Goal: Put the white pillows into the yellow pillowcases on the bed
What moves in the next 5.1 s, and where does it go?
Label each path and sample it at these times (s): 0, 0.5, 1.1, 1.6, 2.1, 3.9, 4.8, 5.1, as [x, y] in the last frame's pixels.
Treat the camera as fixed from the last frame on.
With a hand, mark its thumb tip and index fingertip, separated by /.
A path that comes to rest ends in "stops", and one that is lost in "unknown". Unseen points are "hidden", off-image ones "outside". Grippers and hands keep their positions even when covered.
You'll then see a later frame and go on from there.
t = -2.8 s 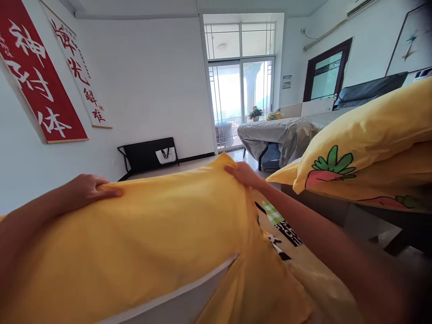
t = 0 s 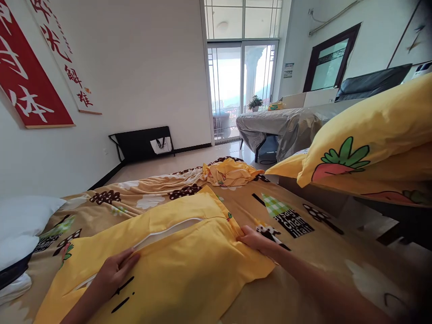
yellow pillowcase with carrot print: [162, 257] [158, 260] [158, 262] [163, 262] [158, 262] [127, 259] [140, 249] [141, 251]
white pillow: [159, 237] [155, 237] [155, 239] [164, 234] [159, 239] [167, 287] [171, 270] [169, 269]
left hand: [140, 256]/[137, 269] [113, 280]/[106, 290] [104, 280]/[105, 288] [161, 252]/[159, 248] [147, 259]/[144, 267] outside [238, 270]/[240, 270] [234, 274]/[232, 270]
right hand: [238, 235]/[239, 235] [239, 223]/[243, 226] [256, 235]/[259, 235] [223, 231]/[222, 217] [250, 229]/[247, 220] [246, 280]/[241, 278] [236, 247]/[231, 244] [236, 238]/[231, 228]

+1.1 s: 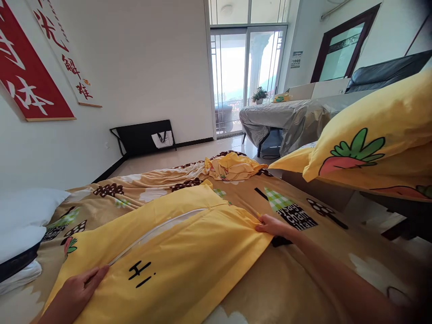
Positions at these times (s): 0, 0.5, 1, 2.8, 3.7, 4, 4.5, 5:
yellow pillowcase with carrot print: [162, 252] [167, 252] [162, 252] [132, 248] [144, 240] [145, 241] [147, 238] [150, 233]
white pillow: [159, 230] [167, 226] [162, 231] [171, 275] [175, 260] [172, 258] [173, 254] [165, 251]
left hand: [110, 268]/[111, 274] [164, 242]/[163, 239] [151, 249]/[148, 256] outside [240, 261]/[242, 261] [236, 265]/[234, 260] [244, 239]/[246, 239] [228, 225]/[233, 217]
right hand: [258, 228]/[261, 228] [226, 223]/[225, 210] [253, 222]/[249, 214] [248, 271]/[244, 268] [238, 239]/[233, 236] [239, 231]/[234, 221] [252, 226]/[245, 227] [231, 206]/[226, 209]

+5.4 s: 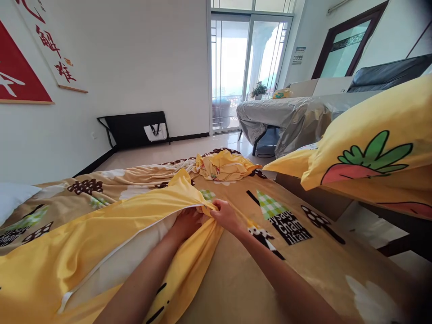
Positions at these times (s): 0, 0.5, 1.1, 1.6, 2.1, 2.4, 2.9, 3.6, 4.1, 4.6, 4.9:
yellow pillowcase with carrot print: [111, 238] [111, 236] [118, 239] [121, 238] [122, 240] [123, 240] [121, 241] [120, 241] [120, 238] [118, 242] [119, 243]
white pillow: [128, 258] [132, 261] [138, 265] [137, 263] [135, 266] [135, 265] [134, 266] stops
right hand: [212, 212]/[212, 213] [215, 208]/[217, 208] [226, 222]/[222, 218] [219, 213]/[217, 211] [225, 219]/[219, 213] [224, 217]/[219, 215] [210, 209]/[211, 207] [209, 217]/[211, 215] [210, 210]/[210, 208] [209, 211]/[209, 208] [207, 218]/[206, 212]

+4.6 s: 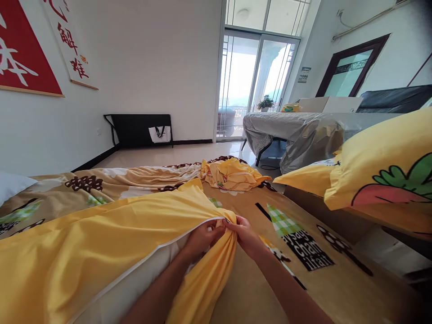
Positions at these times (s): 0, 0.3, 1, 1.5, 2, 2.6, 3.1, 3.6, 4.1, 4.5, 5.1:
left hand: [224, 226]/[226, 223] [217, 220]/[221, 221] [220, 231]/[223, 230] unknown
right hand: [223, 223]/[220, 219] [220, 231]/[217, 223] [226, 225]/[228, 231] [230, 226]/[231, 229] [228, 227]/[230, 230] [227, 227]/[231, 230] [225, 225]/[225, 228] [218, 224]/[218, 227] [218, 224]/[222, 228] [221, 225]/[215, 225] [222, 232]/[222, 234]

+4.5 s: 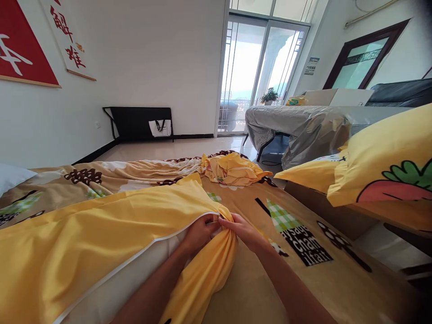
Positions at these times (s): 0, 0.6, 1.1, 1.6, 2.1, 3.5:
left hand: [223, 223]/[223, 226] [220, 221]/[221, 224] [220, 220]/[223, 219] [219, 219]/[219, 215] [220, 220]/[220, 219] [220, 222]/[226, 229]
right hand: [219, 220]/[214, 219] [220, 227]/[220, 229] [219, 219]/[218, 220] [217, 223]/[222, 229] [219, 222]/[220, 227] [226, 214]/[229, 226]

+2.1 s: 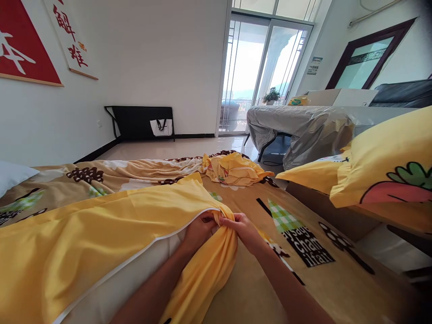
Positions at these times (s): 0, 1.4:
left hand: [221, 220]/[222, 219] [221, 222]/[227, 229]
right hand: [220, 222]/[222, 226] [227, 214]/[230, 226]

